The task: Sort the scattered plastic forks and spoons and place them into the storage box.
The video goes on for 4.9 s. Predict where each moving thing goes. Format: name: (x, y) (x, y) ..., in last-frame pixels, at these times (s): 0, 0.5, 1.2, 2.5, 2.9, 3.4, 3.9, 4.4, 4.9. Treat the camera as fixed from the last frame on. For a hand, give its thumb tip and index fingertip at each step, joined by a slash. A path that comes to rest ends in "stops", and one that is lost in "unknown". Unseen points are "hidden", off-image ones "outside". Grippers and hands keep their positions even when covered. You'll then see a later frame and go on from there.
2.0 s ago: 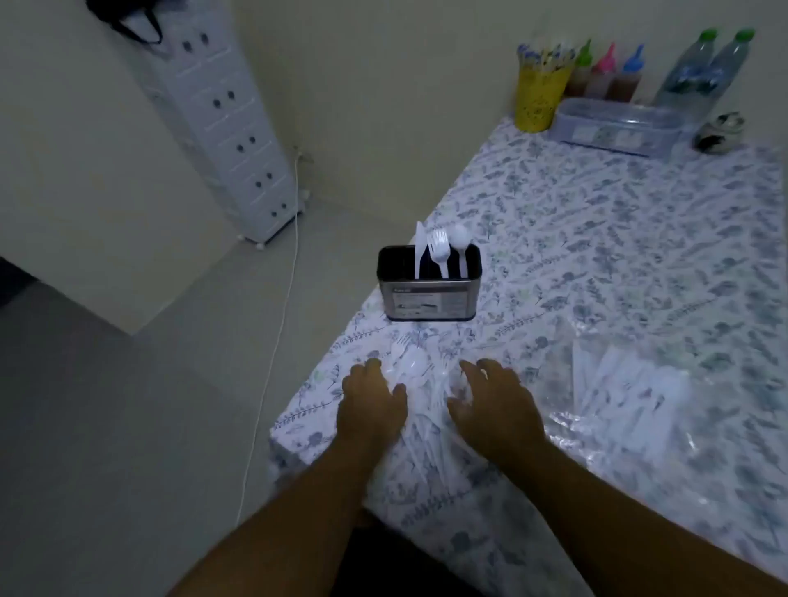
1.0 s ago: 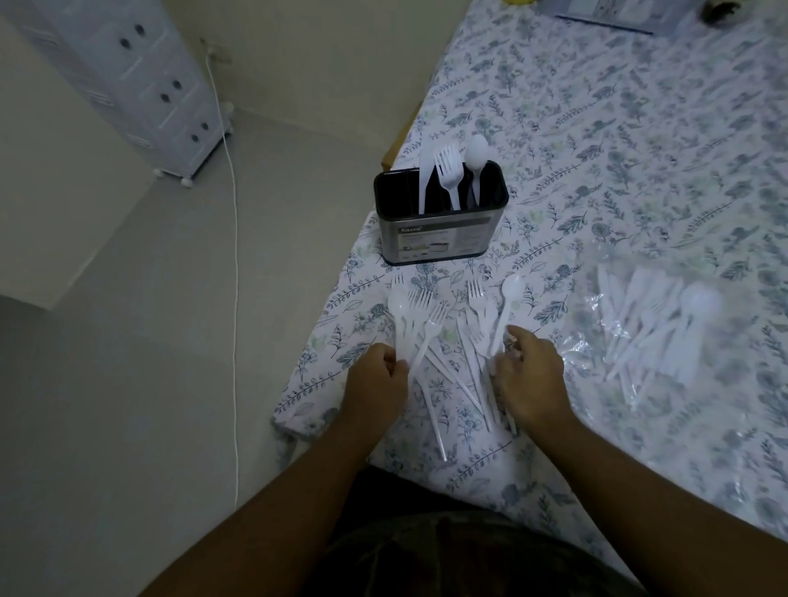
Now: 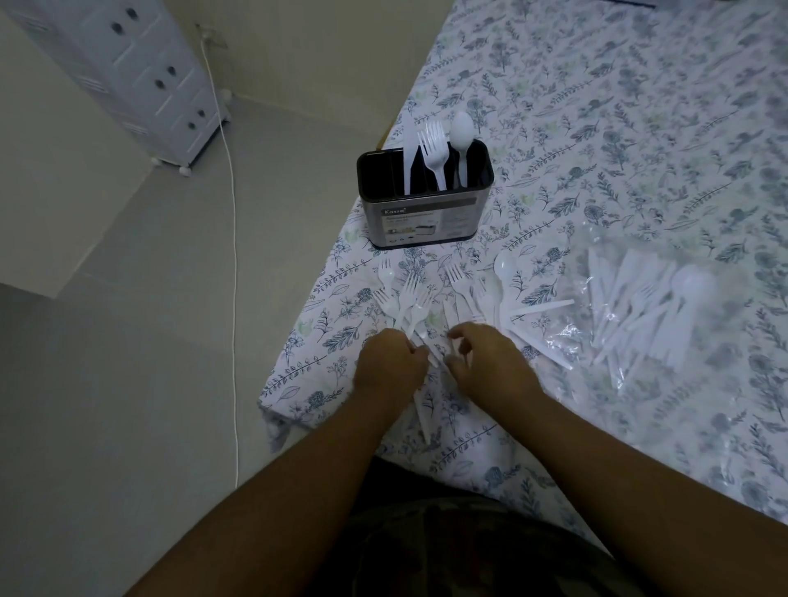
bunch of white plastic knives: hidden (455, 327) (500, 326) (547, 320) (520, 325) (487, 332) (457, 330) (455, 335) (506, 319)
left hand: (427, 343)/(413, 361) (416, 358)/(406, 362) (457, 358)/(445, 352) (465, 368)/(463, 342) (476, 377)/(479, 335) (360, 344)/(364, 335) (371, 349)/(364, 353) (425, 392)/(408, 406) (444, 361)/(435, 324)
right hand: (446, 353)/(449, 330) (457, 363)/(463, 352) (505, 334)/(509, 359) (530, 327)/(534, 326) (511, 337)/(506, 349) (482, 349)/(478, 347) (450, 344)/(451, 348) (446, 359)/(447, 369) (495, 331)/(489, 348)

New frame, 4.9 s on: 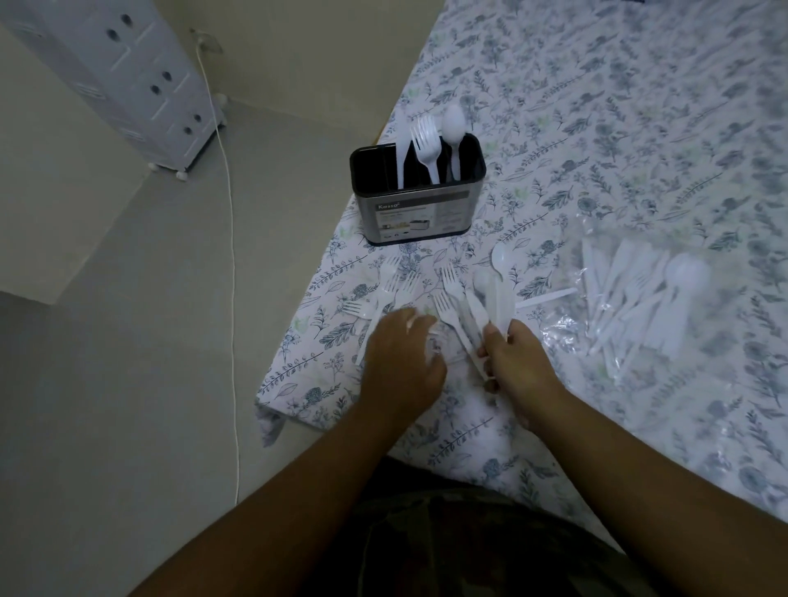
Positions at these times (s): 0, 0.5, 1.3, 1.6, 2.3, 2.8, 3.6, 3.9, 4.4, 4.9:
bunch of white plastic knives: (501, 310) (514, 322) (479, 335) (495, 337) (501, 343) (480, 352) (469, 318) (468, 332) (471, 321) (421, 97)
left hand: (440, 354)/(431, 318) (467, 357)/(464, 313) (459, 357)/(450, 319) (444, 339)/(430, 334) (478, 313)/(467, 310) (470, 336)/(465, 324) (457, 330)/(456, 306) (448, 340)/(451, 324) (452, 338)/(449, 317) (399, 119)/(399, 104)
right hand: (491, 323)/(485, 340) (500, 339)/(493, 335) (477, 353)/(492, 362) (488, 360)/(501, 373) (495, 363)/(493, 372) (476, 345)/(475, 352) (463, 337)/(465, 345) (463, 344)/(463, 349) (460, 343)/(479, 347) (407, 118)/(413, 116)

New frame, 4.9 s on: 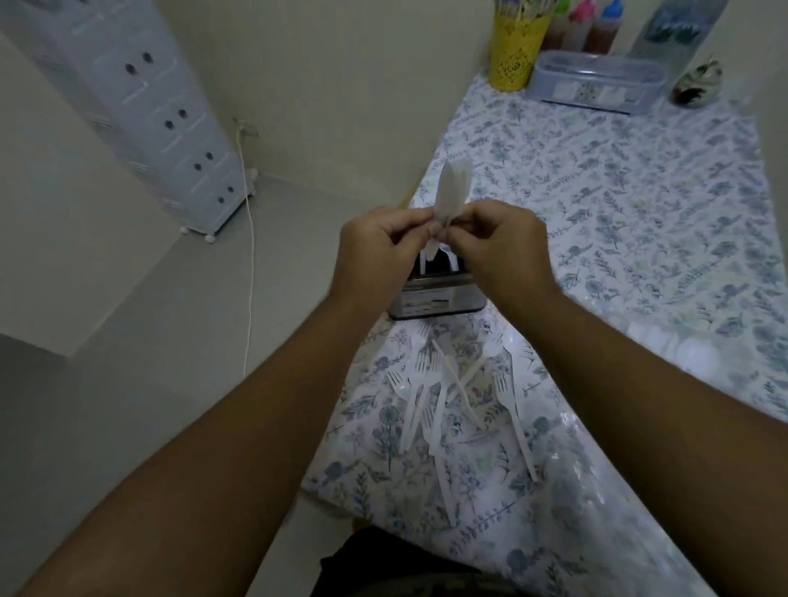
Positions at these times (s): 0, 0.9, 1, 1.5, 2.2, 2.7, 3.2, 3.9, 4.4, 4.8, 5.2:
bunch of white plastic knives: (448, 207) (428, 257) stops
bunch of white plastic forks: hidden hidden hidden hidden (464, 380) (464, 402) (475, 412) (474, 392) (469, 422) (464, 447) (480, 447)
left hand: (431, 226)/(431, 214) (403, 329)/(406, 334) (412, 373)/(406, 373) (403, 424)/(405, 420) (420, 415)/(413, 415) (458, 423)/(463, 418) (432, 405)/(432, 415) (410, 370)/(408, 371) (415, 401)/(406, 408) (427, 419)/(415, 412) (452, 428)/(465, 417)
right hand: (438, 227)/(442, 224) (444, 328)/(457, 342) (443, 369)/(456, 373) (461, 405)/(464, 396) (460, 390)/(470, 407) (460, 382)/(449, 395) (460, 397)/(445, 408) (469, 399)/(456, 413) (456, 413)/(459, 434) (450, 427)/(449, 450) (465, 435)/(480, 460)

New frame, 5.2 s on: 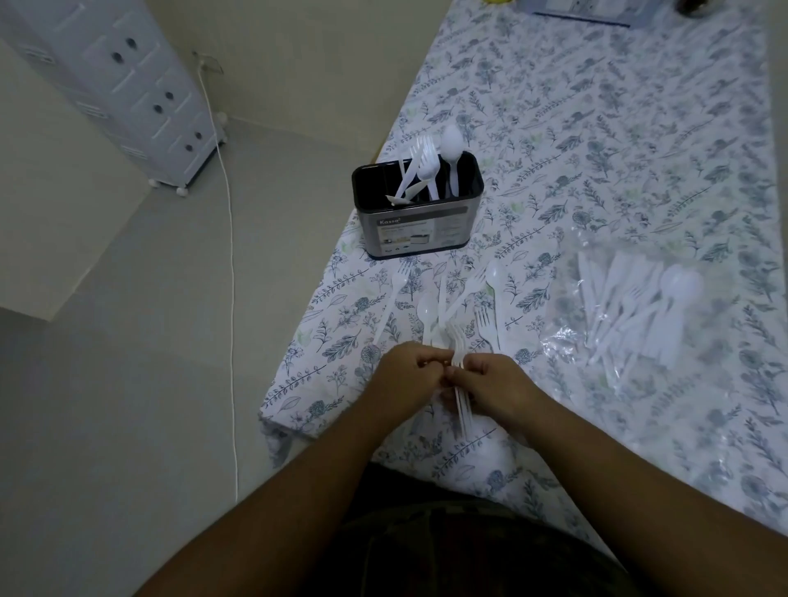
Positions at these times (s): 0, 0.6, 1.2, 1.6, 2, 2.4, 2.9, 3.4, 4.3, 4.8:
bunch of white plastic forks: (461, 379) (503, 341) (496, 334) (487, 380) (490, 388) (529, 378) (511, 375) (506, 368) (482, 369) (476, 361)
white plastic fork: (488, 332) (488, 332) (488, 332) (488, 332) (488, 332) (495, 343) (500, 372) hidden hidden hidden
left hand: (433, 362)/(447, 351) (420, 351)/(421, 353) (461, 372)/(465, 369) (457, 348)/(461, 333) (464, 345)/(493, 285) (498, 336)/(473, 349) (491, 356)/(487, 354) (461, 321)/(461, 313) (433, 344)/(441, 335) (383, 310)/(390, 297)
right hand: (446, 368)/(461, 391) (494, 335)/(488, 353) (487, 325)/(496, 347) (475, 373)/(490, 396) (477, 393)/(489, 407) (520, 375)/(516, 387) (498, 362)/(513, 384) (492, 362)/(492, 375) (469, 364)/(464, 365) (455, 348)/(464, 357)

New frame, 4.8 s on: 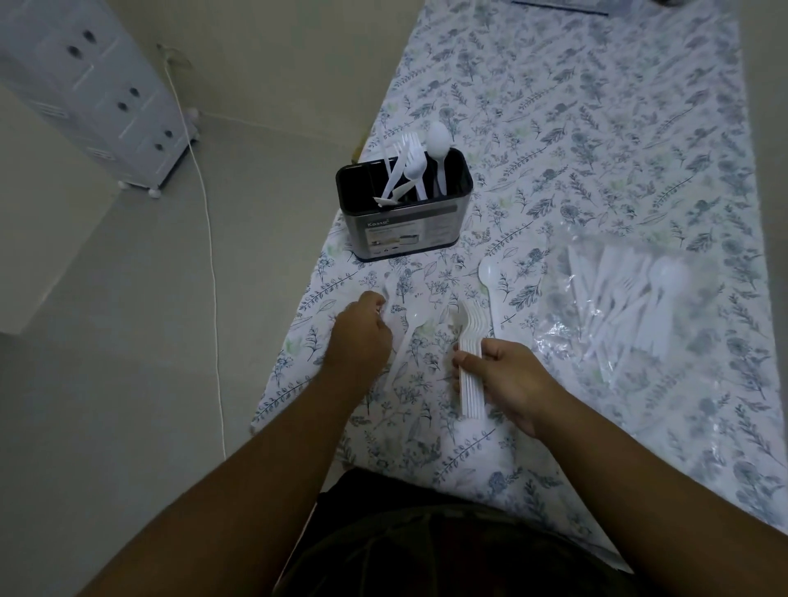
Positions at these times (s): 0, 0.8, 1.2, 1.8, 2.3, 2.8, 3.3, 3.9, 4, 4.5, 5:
bunch of white plastic forks: (472, 363) (465, 358) (464, 352) (452, 96) (428, 148) (417, 174) stops
white plastic spoon: (492, 295) (492, 295) (492, 295) (492, 295) (492, 295) (492, 295) (497, 294) (474, 319) (476, 319) (474, 323) (474, 149)
white plastic spoon: (406, 342) (406, 342) (406, 342) (406, 342) (406, 342) (406, 342) (413, 327) (479, 317) (481, 317) (480, 320) (484, 137)
white plastic fork: (388, 293) (462, 352) hidden hidden hidden hidden hidden hidden hidden hidden hidden
left hand: (375, 315)/(381, 301) (459, 340)/(460, 353) (470, 346)/(453, 328) (460, 105)/(445, 85) (423, 163)/(406, 178) (416, 165)/(419, 161) (410, 340)/(404, 348) (469, 313)/(476, 326) (472, 315)/(480, 329) (474, 323)/(483, 314) (474, 148)/(475, 143)
right hand: (451, 352)/(460, 360) (467, 337)/(459, 368) (467, 348)/(460, 361) (457, 108)/(446, 93) (436, 167)/(431, 183) (455, 168)/(451, 181) (497, 324)/(501, 303) (485, 315)/(482, 288) (485, 315)/(484, 289) (481, 323)/(481, 306) (483, 157)/(487, 144)

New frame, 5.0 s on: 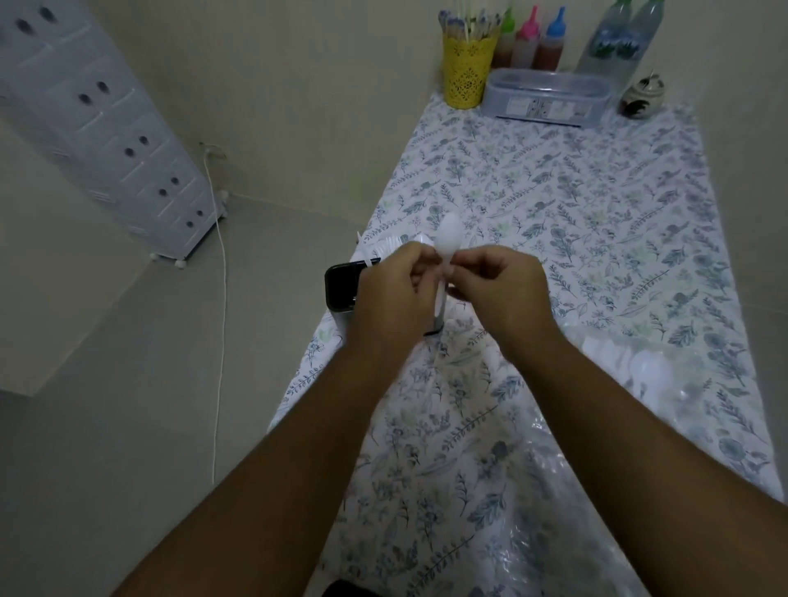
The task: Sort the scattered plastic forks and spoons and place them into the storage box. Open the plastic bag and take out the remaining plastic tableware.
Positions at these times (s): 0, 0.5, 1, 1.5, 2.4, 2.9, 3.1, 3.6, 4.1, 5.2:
clear plastic bag of cutlery: (628, 382) (628, 382) (616, 454) (625, 458) (590, 467) (592, 461) (581, 468) (552, 478) (521, 474) (561, 491)
white plastic spoon: (446, 256) (421, 256) stops
white plastic spoon: (445, 256) (432, 260) (423, 263) stops
left hand: (435, 265)/(437, 261) (418, 256)/(413, 251) (520, 528)/(524, 504) (489, 511)/(497, 484) (493, 572)/(508, 516) (479, 569)/(500, 523) (464, 517)/(475, 507) (466, 467)/(492, 488) (404, 438)/(406, 438) (463, 489)/(450, 449)
right hand: (446, 271)/(448, 262) (445, 259)/(444, 270) (550, 510)/(535, 504) (550, 576)/(554, 557) (548, 513)/(548, 522) (568, 502)/(563, 484) (570, 490)/(568, 472) (595, 470)/(588, 412) (587, 470)/(582, 460) (631, 472)/(622, 463)

